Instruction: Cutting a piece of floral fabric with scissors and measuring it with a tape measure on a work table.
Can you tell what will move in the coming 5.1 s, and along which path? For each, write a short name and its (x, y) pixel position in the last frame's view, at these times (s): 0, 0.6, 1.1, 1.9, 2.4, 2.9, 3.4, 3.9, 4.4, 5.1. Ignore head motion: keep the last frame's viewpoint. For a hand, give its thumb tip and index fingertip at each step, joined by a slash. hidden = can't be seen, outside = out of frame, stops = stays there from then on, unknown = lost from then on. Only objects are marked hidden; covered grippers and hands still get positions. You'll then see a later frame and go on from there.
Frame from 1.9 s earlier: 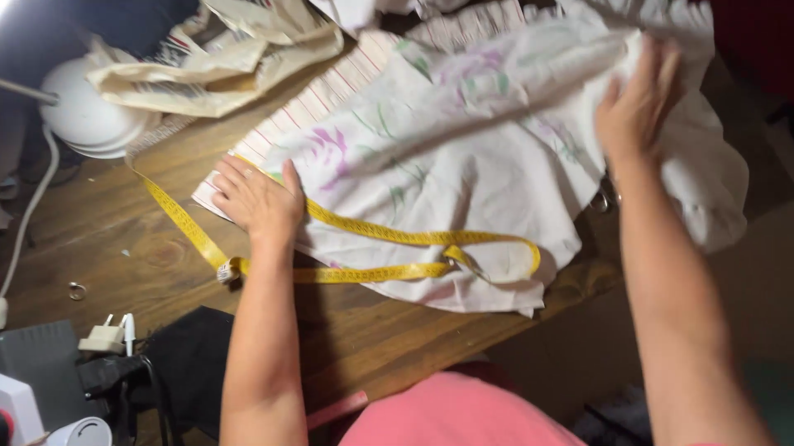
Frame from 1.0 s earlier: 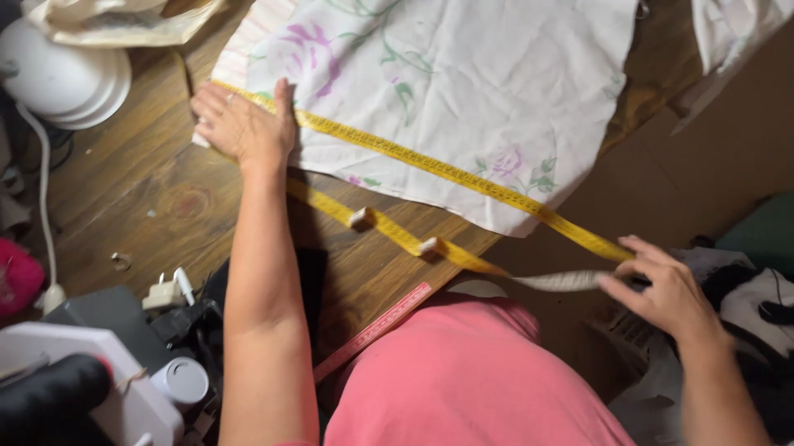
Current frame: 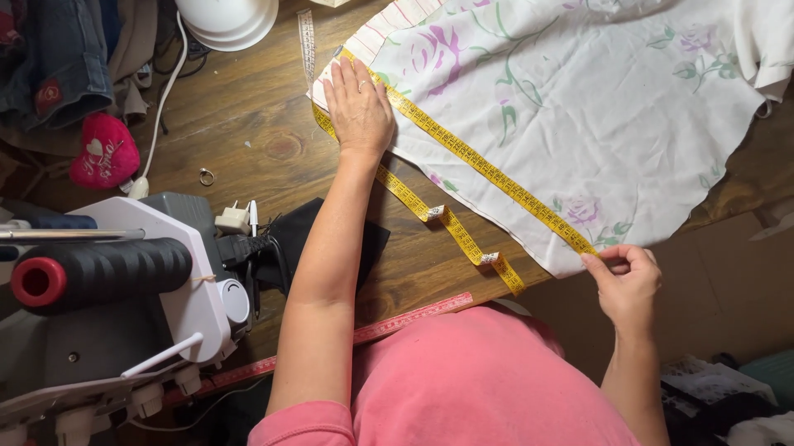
white floral fabric with striped band: (558, 118) (558, 118) (558, 118) (556, 99) (545, 98) (543, 113) (543, 113) (543, 113) (600, 171) (624, 185)
yellow tape measure: (478, 161) (480, 166) (493, 138) (472, 143) (458, 141) (455, 146) (464, 153) (493, 167) (536, 202) (549, 209)
left hand: (382, 84)/(355, 59) (392, 90)/(357, 70) (423, 56)/(356, 18) (399, 86)/(391, 50) (391, 87)/(366, 52) (393, 84)/(354, 52) (389, 87)/(350, 46) (398, 84)/(353, 45) (492, 143)/(463, 99) (577, 250)/(558, 263)
right hand: (587, 256)/(603, 257) (603, 252)/(605, 255) (592, 220)/(600, 222) (569, 242)/(575, 236) (567, 248)/(568, 240) (570, 245)/(571, 236) (576, 249)/(589, 248) (595, 260)/(614, 263) (594, 261)/(600, 273) (600, 259)/(606, 265)

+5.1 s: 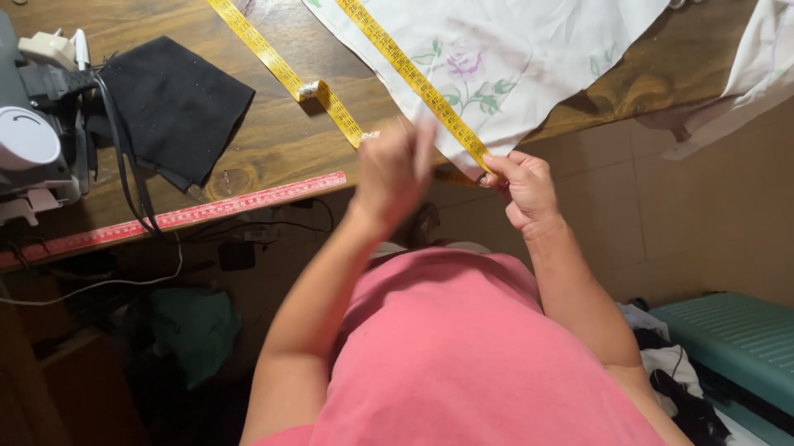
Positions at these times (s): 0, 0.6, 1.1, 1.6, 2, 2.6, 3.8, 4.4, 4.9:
white floral fabric with striped band: (496, 56) (511, 65) (523, 41) (527, 31) (530, 25) (529, 14) outside outside outside
yellow tape measure: (422, 87) (435, 107) (503, 57) outside stops
left hand: (440, 131)/(420, 146) (475, 164)/(472, 162) (471, 169)/(470, 166) (459, 171)/(459, 168) (457, 172)/(450, 149) (453, 166)/(462, 159) (457, 166)/(440, 166) (447, 174)/(432, 173) (456, 175)/(439, 177)
right hand: (484, 160)/(489, 168) (483, 158)/(488, 169) (571, 69)/(583, 62) (481, 162)/(468, 155) (478, 154)/(473, 150) (498, 128)/(498, 134) (562, 66)/(559, 45) outside outside

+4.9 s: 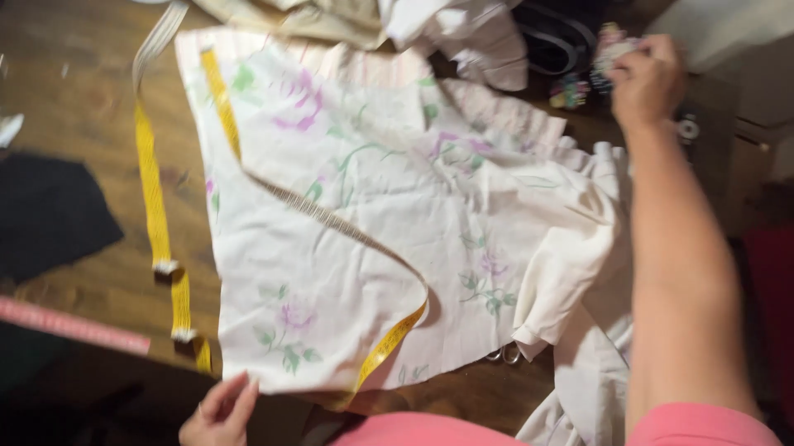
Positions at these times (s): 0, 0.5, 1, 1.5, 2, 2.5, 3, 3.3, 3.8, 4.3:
white floral fabric with striped band: (366, 204) (352, 233) (322, 292) (318, 305) (323, 304) (330, 296) (330, 289) (332, 284) (283, 258) (291, 226)
yellow tape measure: (335, 223) (335, 223) (335, 223) (335, 223) (335, 223) (335, 223) (335, 223) (335, 223) (302, 235) (472, 388)
small sewing pin: hidden hidden (254, 380) (250, 377) (236, 378) (240, 368) (247, 361) (253, 355) hidden hidden
left hand: (256, 383)/(243, 375) (261, 360)/(248, 349) (230, 382)/(227, 368) (226, 371)/(226, 367) (235, 350)/(243, 344) (236, 349)/(243, 347) (242, 348)/(255, 352) (249, 349)/(260, 355) (221, 361)/(224, 353) (299, 334)/(298, 316)
right hand: (612, 68)/(616, 62) (477, 278)/(442, 235) (259, 383)/(267, 381) (256, 382)/(261, 381) (238, 382)/(249, 385) (242, 369)/(253, 376) (249, 365)/(260, 365) (251, 362)/(265, 356) (288, 247)/(297, 229) (527, 390)/(544, 370)

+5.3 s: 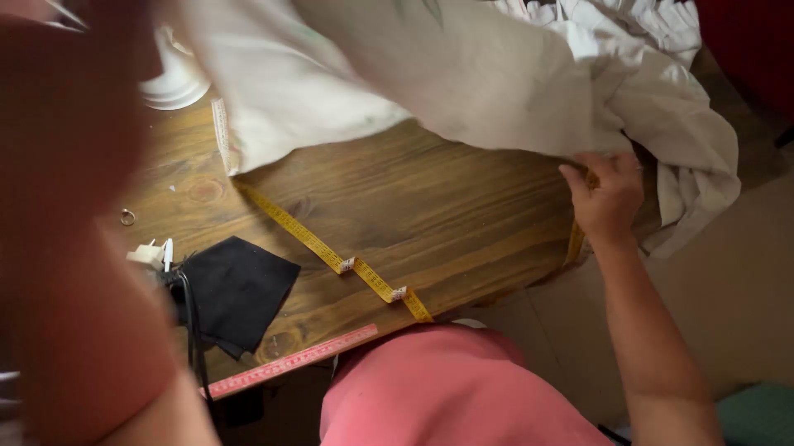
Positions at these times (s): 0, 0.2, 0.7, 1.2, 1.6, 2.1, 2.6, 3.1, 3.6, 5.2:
white floral fabric with striped band: hidden hidden hidden (404, 188) (409, 198) (419, 208) (404, 220) (454, 217) (434, 190) (425, 200)
yellow tape measure: (577, 235) (583, 248) (581, 217) (645, 276) (332, 105) (297, 144) (297, 144) (275, 215) (307, 232) hidden
right hand: (560, 168)/(580, 158) (532, 175)/(594, 112) (492, 236)/(497, 214) (644, 293)/(634, 276) (525, 258)/(516, 249) (505, 252)/(508, 238) (540, 297)/(547, 303) (523, 353)/(527, 371) (530, 365)/(540, 379) unknown

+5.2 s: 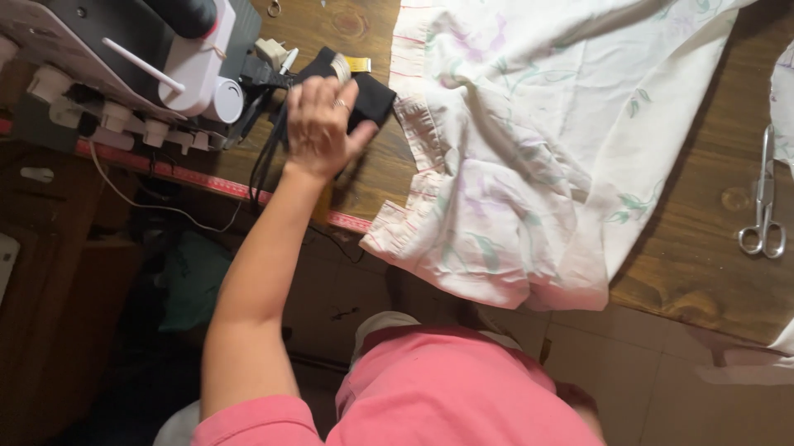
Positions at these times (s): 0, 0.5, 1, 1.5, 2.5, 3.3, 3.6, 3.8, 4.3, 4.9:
white floral fabric with striped band: (533, 142) (533, 142) (533, 142) (533, 142) (510, 141) (516, 148) (537, 132) (536, 131) (538, 127) (548, 109)
yellow tape measure: hidden (417, 340) hidden hidden outside stops
black fabric piece: (354, 102) (354, 102) (352, 94) outside stops
left hand: (362, 119)/(349, 89) (453, 308)/(474, 309) (332, 50)/(332, 26) (359, 10)/outside (434, 207)/(418, 152) (651, 52)/(656, 16) (737, 17)/(724, 10) outside/(726, 0) outside (500, 129)/(484, 67)

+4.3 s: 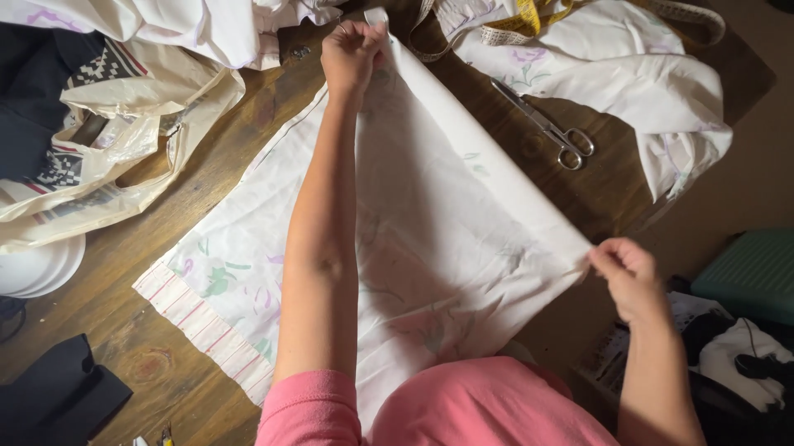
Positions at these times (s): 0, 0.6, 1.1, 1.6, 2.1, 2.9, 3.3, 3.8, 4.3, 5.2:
white floral fabric with striped band: (372, 235) (365, 238) (375, 246) (375, 246) (375, 246) (375, 246) (375, 246) (375, 246) (375, 246) (400, 213)
yellow tape measure: (533, 19) (533, 19) (542, 6) (536, 168) (402, 227) (380, 217) (378, 214) (380, 207) (393, 202) (462, 145)
left hand: (385, 24)/(374, 42) (356, 304)/(289, 274) (353, 313)/(289, 286) (509, 229)/(490, 209) (280, 337)/(282, 334) (267, 335)/(244, 340) (307, 301)/(240, 327) (304, 289)/(245, 322) (305, 287)/(242, 322) (480, 123)/(477, 110)
right hand: (589, 255)/(592, 256) (535, 230)/(545, 193) (450, 28)/(450, 25) (518, 144)/(506, 139) (503, 121)/(485, 115) (484, 102)/(481, 97) (480, 108)/(477, 101) (485, 108)/(480, 94) (494, 105)/(501, 105) (502, 153)/(509, 140)

